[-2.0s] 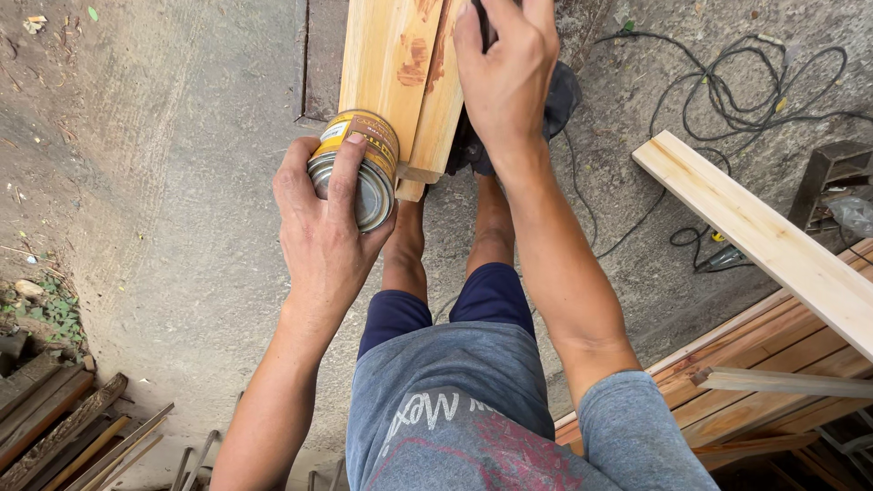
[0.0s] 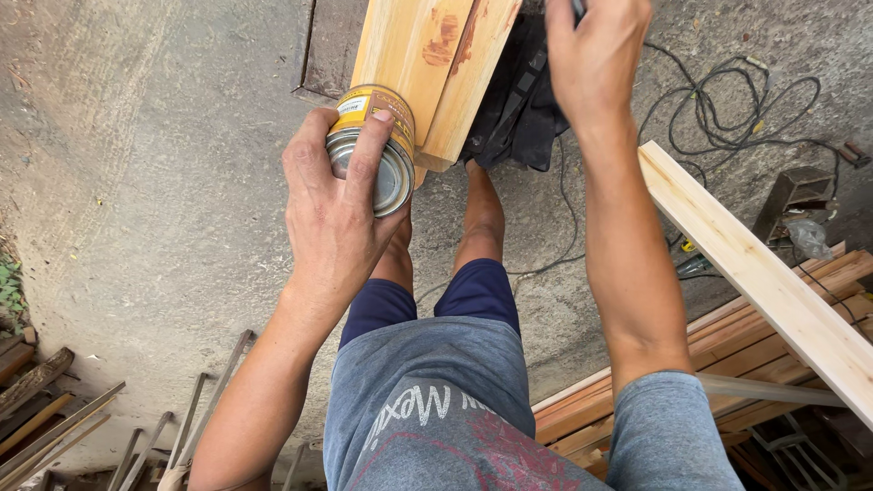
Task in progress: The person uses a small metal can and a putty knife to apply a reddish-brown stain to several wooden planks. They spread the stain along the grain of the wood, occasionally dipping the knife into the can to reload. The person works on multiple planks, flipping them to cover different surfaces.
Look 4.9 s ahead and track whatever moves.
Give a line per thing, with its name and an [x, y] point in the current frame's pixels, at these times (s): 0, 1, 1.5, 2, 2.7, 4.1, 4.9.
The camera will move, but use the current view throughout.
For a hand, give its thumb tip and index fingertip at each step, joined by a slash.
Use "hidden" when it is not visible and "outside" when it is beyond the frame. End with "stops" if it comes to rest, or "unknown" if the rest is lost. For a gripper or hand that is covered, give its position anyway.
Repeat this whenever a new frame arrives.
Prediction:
small yellow-labelled metal can: [372, 136] [367, 138] [361, 140] [363, 146] [365, 149] [388, 126] [392, 131]
round silver can lid: [368, 173] [365, 172] [357, 172] [357, 175] [358, 179] [385, 158] [384, 164]
pointed knife with dark handle: [577, 7] [511, 127] [535, 120] [541, 111] [516, 102] [472, 116] [447, 130]
left hand: [407, 194]/[384, 114] [400, 189]/[380, 120] [399, 190]/[371, 126] [392, 187]/[370, 130] [401, 192]/[371, 127] [418, 182]/[400, 97] [419, 187]/[400, 104]
right hand: outside/[569, 8] [517, 137]/[515, 111] [533, 132]/[536, 112] [547, 121]/[554, 102] [528, 114]/[526, 92] [471, 136]/[472, 118] [437, 160]/[447, 129]

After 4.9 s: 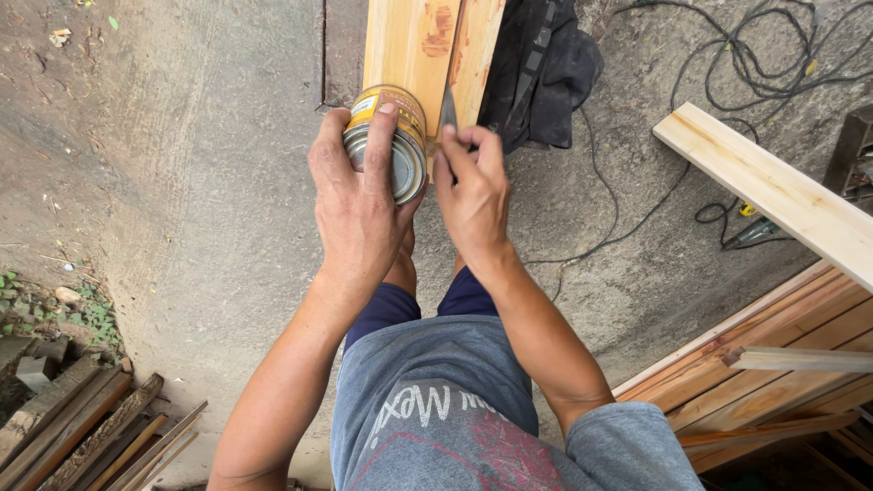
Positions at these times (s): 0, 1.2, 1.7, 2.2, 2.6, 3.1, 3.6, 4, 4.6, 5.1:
small yellow-labelled metal can: [387, 134] [384, 140] [382, 134] [381, 132] [378, 131] [375, 133] [371, 128] [364, 135] [357, 142] [339, 149]
round silver can lid: [383, 165] [379, 171] [378, 170] [380, 169] [376, 167] [373, 168] [371, 164] [365, 166] [357, 166] [319, 177]
pointed knife with dark handle: [447, 125] [467, 3] [481, 90] outside [447, 107] [531, 25] [471, 143] [496, 51] [489, 138] [504, 149]
left hand: [423, 184]/[387, 106] [421, 189]/[380, 115] [418, 185]/[379, 111] [417, 185]/[380, 109] [414, 184]/[378, 108] [412, 181]/[376, 108] [410, 181]/[372, 105] [409, 177]/[365, 108] [413, 184]/[360, 112] [385, 185]/[296, 129]
right hand: [441, 156]/[447, 125] [458, 44]/[468, 9] [473, 128]/[481, 96] outside [439, 143]/[444, 109] [542, 39]/[542, 13] [484, 136]/[481, 117] [502, 64]/[497, 42] [508, 120]/[500, 105] [517, 156]/[507, 135]

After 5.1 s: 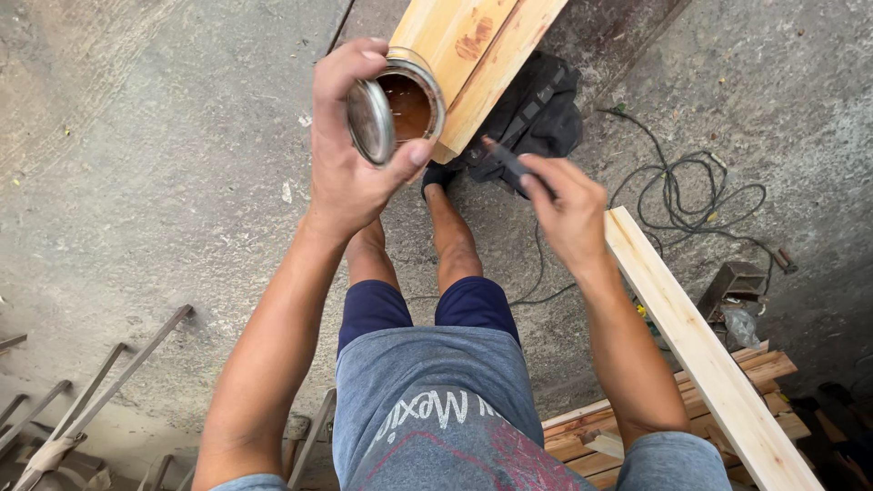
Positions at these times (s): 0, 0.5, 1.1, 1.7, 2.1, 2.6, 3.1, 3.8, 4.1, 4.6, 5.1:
small yellow-labelled metal can: [401, 101] [427, 118] [420, 117] [440, 102] [445, 99] [448, 101] [449, 101] [451, 98] [459, 98] stops
round silver can lid: [370, 121] [386, 124] [385, 121] [431, 123] [438, 121] [437, 121] [440, 121] [442, 117] [449, 118] stops
pointed knife with dark handle: [517, 165] [469, 124] [547, 176] [511, 138] [501, 143] [493, 161] [486, 160] [491, 126] [463, 189] [536, 102] [469, 168]
left hand: [429, 152]/[368, 66] [406, 195]/[396, 63] [426, 175]/[398, 65] [467, 171]/[476, 87] [475, 172]/[485, 83] [476, 168]/[482, 82] [474, 170]/[484, 84] [477, 163]/[486, 79] stops
right hand: [526, 174]/[525, 153] [499, 157]/[486, 129] [547, 194]/[563, 157] [509, 167]/[516, 140] [496, 175]/[504, 148] [489, 186]/[496, 159] [478, 188]/[488, 163] [478, 160]/[492, 136] [447, 210]/[462, 186] [511, 137]/[534, 112] [450, 205]/[464, 179]

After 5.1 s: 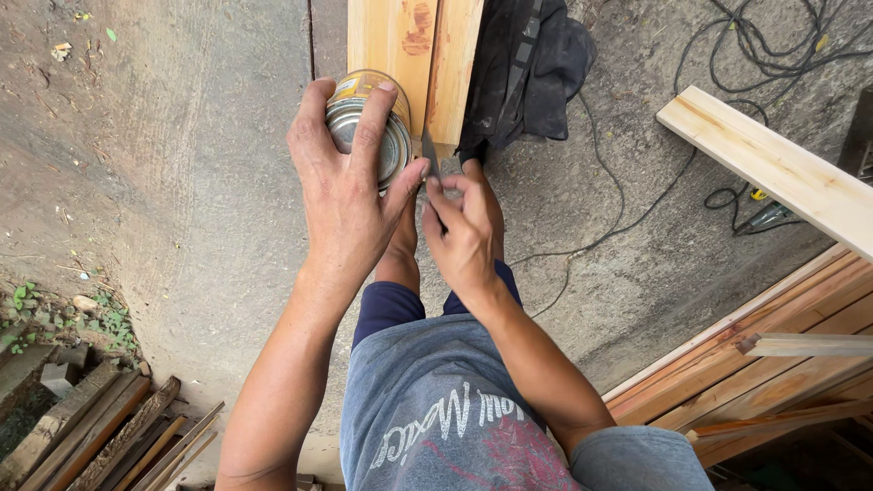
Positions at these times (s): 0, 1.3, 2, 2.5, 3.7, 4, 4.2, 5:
small yellow-labelled metal can: [368, 119] [360, 112] [357, 113] [344, 121] [334, 129] [334, 128] [332, 132] [317, 141]
round silver can lid: [367, 143] [360, 140] [359, 138] [346, 146] [337, 148] [337, 148] [333, 151] [319, 150]
pointed knife with dark handle: [432, 168] hidden [465, 176] hidden [464, 102] [500, 135] [494, 102] [485, 107]
left hand: [425, 169]/[386, 91] [421, 166]/[379, 87] [422, 165]/[375, 93] [418, 174]/[366, 105] [411, 175]/[359, 102] [405, 172]/[355, 102] [400, 175]/[352, 106] [387, 175]/[327, 110]
right hand: [429, 210]/[430, 181] outside [472, 191]/[468, 167] unknown

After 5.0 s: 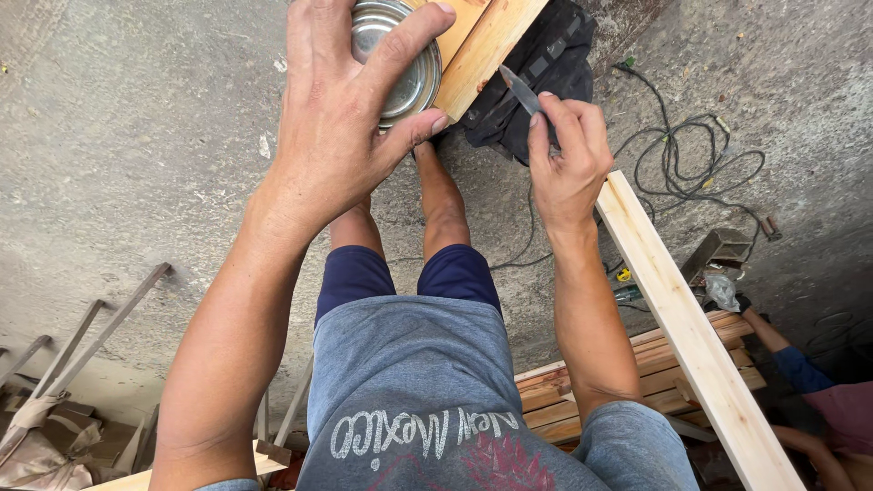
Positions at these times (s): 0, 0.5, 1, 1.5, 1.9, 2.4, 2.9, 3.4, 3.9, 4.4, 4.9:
small yellow-labelled metal can: [387, 52] [384, 58] [380, 58] [380, 55] [376, 63] [359, 70] [342, 74] [342, 74] [340, 76] [346, 78] [348, 79]
round silver can lid: [385, 63] [380, 65] [376, 67] [376, 63] [373, 71] [360, 78] [345, 81] [345, 81] [344, 84] [349, 85] [351, 86]
pointed knife with dark handle: [531, 104] [521, 105] [490, 90] [522, 111] [507, 119] [481, 101] [469, 102] [483, 78] [484, 71] [492, 68] [495, 82]
left hand: [435, 127]/[433, 23] [436, 126]/[427, 23] [434, 129]/[424, 27] [433, 127]/[421, 25] [428, 133]/[416, 30] [417, 132]/[388, 29] [407, 137]/[365, 41] [406, 132]/[363, 42] [406, 136]/[360, 46] [411, 140]/[369, 44] [409, 141]/[369, 46]
right hand: [539, 117]/[546, 96] [525, 120]/[527, 98] [497, 113]/[495, 90] [536, 133]/[537, 106] [522, 129]/[518, 103] [508, 108]/[487, 98] [488, 106]/[462, 99] [464, 99]/[438, 98] [464, 92]/[439, 92] [464, 93]/[446, 91] [461, 99]/[441, 93]

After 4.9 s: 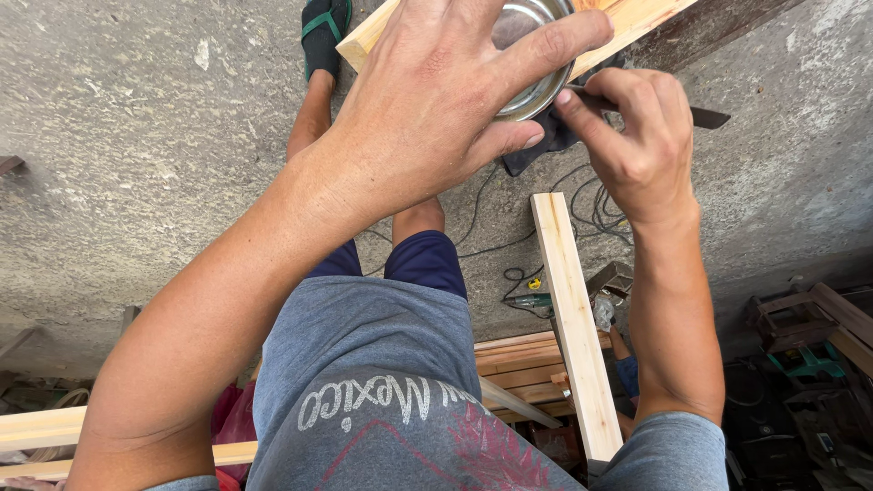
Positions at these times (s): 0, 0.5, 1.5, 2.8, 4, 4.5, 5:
small yellow-labelled metal can: [513, 46] [514, 42] [523, 52] [525, 48] [546, 56] [637, 111] [693, 120]
round silver can lid: [511, 56] [512, 51] [521, 60] [521, 58] [541, 67] [607, 81] [667, 125]
pointed knife with dark handle: [621, 104] [579, 149] [602, 124] [641, 59] [698, 177] [689, 187] [696, 155]
left hand: [532, 137]/[590, 26] [533, 134]/[588, 22] [539, 133]/[599, 28] [530, 137]/[597, 18] [542, 133]/[599, 33] [621, 156]/outside [663, 205]/[687, 33]
right hand: [569, 105]/[557, 93] [552, 146]/[541, 127] [561, 119]/[559, 107] [585, 90]/[571, 81] [684, 211]/[732, 182] [698, 220]/[713, 199] [701, 195]/[719, 160]

